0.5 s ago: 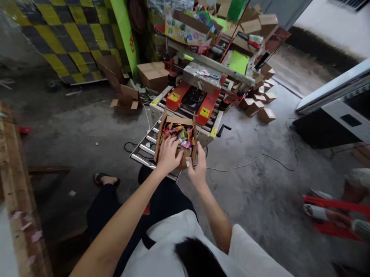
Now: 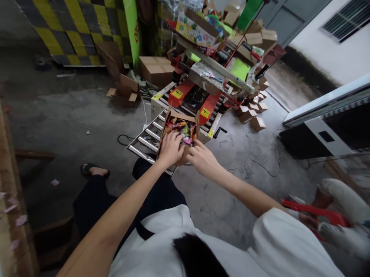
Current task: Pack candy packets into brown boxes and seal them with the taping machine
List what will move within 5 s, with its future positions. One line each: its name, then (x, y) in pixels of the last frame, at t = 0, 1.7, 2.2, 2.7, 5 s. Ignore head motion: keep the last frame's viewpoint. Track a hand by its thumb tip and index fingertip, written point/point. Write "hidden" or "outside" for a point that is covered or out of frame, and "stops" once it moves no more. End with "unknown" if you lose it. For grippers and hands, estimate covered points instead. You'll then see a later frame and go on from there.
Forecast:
left hand: (183, 145)/(183, 136) (185, 135)/(181, 125) (175, 126)/(174, 113) (172, 129)/(170, 122) unknown
right hand: (189, 157)/(187, 158) (194, 132)/(193, 120) (175, 137)/(181, 125) (172, 141)/(174, 129) outside

